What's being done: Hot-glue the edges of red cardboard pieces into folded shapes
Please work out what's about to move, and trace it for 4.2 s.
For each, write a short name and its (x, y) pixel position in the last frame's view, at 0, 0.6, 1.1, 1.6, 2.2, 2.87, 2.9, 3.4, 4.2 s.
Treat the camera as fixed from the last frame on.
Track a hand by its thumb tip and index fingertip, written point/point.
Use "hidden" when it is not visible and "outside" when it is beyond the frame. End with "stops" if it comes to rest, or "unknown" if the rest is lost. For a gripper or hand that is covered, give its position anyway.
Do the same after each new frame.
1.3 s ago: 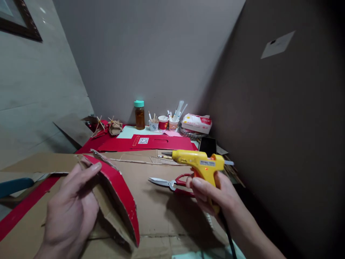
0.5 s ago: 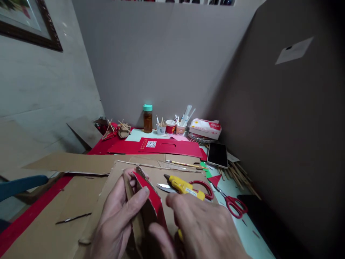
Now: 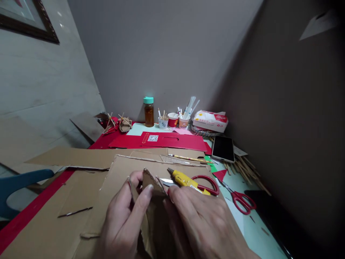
folded red cardboard piece: (154, 214) (157, 220) (160, 225) (162, 228) (160, 222) (161, 223) (161, 223) (156, 228) (160, 231)
left hand: (154, 184)/(155, 181) (153, 191)/(159, 198) (155, 189)/(159, 195) (153, 191)/(158, 196) (155, 193)/(156, 189) (156, 194)/(152, 187) (156, 194)/(152, 187) (150, 194)/(152, 193) (150, 198)/(155, 204)
right hand: (178, 204)/(170, 209) (174, 207)/(168, 211) (177, 207)/(166, 210) (182, 206)/(169, 221) (180, 202)/(176, 221) (178, 201)/(172, 212) (179, 201)/(172, 213) (176, 205)/(167, 219) (179, 214)/(168, 227)

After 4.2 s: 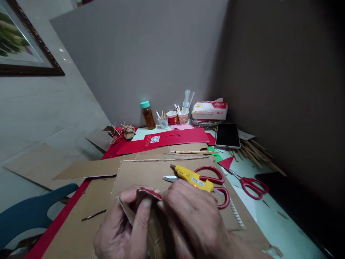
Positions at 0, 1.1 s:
folded red cardboard piece: (154, 219) (147, 219)
left hand: (145, 193)/(149, 196) (139, 198)/(136, 195)
right hand: (171, 203)/(162, 216) (169, 220)/(161, 235)

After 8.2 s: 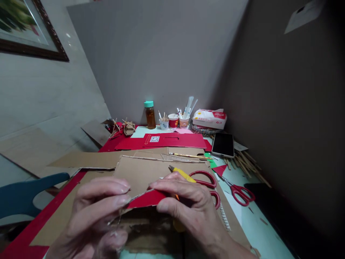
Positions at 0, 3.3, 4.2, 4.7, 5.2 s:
folded red cardboard piece: (144, 204) (159, 197) (193, 167) (181, 178) (172, 186)
left hand: (126, 217)/(123, 198) (108, 160)/(111, 168) (157, 189)/(158, 187) (151, 188)/(152, 181) (149, 187)/(148, 186)
right hand: (151, 204)/(148, 190) (164, 194)/(161, 180) (203, 188)/(190, 175) (192, 202)/(176, 181) (181, 205)/(169, 187)

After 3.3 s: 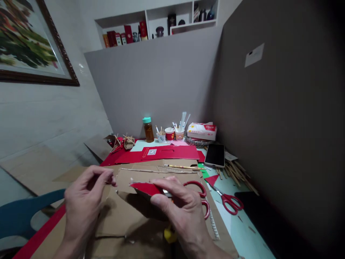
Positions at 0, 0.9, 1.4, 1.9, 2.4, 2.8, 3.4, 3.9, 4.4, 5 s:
folded red cardboard piece: (147, 198) (175, 173) (165, 182) (159, 190) (152, 191) (157, 194) (157, 192) (162, 192) (155, 189) (154, 198)
left hand: (108, 170)/(110, 177) (146, 192)/(150, 193) (142, 192)/(143, 186) (141, 192)/(140, 192) (138, 194)/(140, 197) (145, 201)/(150, 203) (144, 195)/(148, 197) (136, 193)/(138, 195) (136, 191)/(124, 171) (139, 196)/(136, 190)
right hand: (151, 196)/(149, 183) (180, 189)/(167, 177) (172, 200)/(159, 184) (163, 204)/(154, 189) (151, 204)/(151, 185) (158, 201)/(151, 200) (160, 199)/(156, 190) (154, 208)/(157, 171) (152, 209)/(156, 172) (157, 216)/(154, 177)

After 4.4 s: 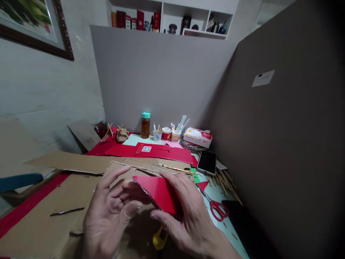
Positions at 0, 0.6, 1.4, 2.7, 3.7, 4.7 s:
folded red cardboard piece: (161, 193) (157, 202) (153, 204) (159, 198) (115, 201) (124, 204)
left hand: (143, 193)/(129, 168) (141, 197)/(138, 190) (128, 185)/(127, 192) (126, 176)/(138, 173) (106, 171)/(115, 165) (126, 177)/(132, 169)
right hand: (153, 213)/(161, 174) (157, 220)/(159, 179) (151, 219)/(154, 182) (153, 209)/(162, 176) (128, 169)/(125, 187) (134, 184)/(140, 197)

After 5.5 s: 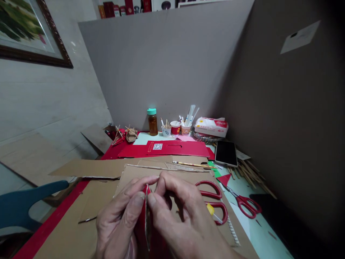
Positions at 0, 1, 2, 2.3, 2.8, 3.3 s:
folded red cardboard piece: (146, 223) (147, 222) (145, 228) (151, 248) (149, 235) (152, 217)
left hand: (143, 191)/(147, 181) (143, 188)/(147, 182) (143, 176)/(142, 181) (144, 180)/(149, 196) (133, 172)/(146, 164) (159, 187)/(155, 169)
right hand: (153, 194)/(161, 214) (152, 191)/(160, 210) (142, 201)/(153, 213) (142, 207)/(153, 221) (146, 188)/(156, 202) (167, 171)/(168, 175)

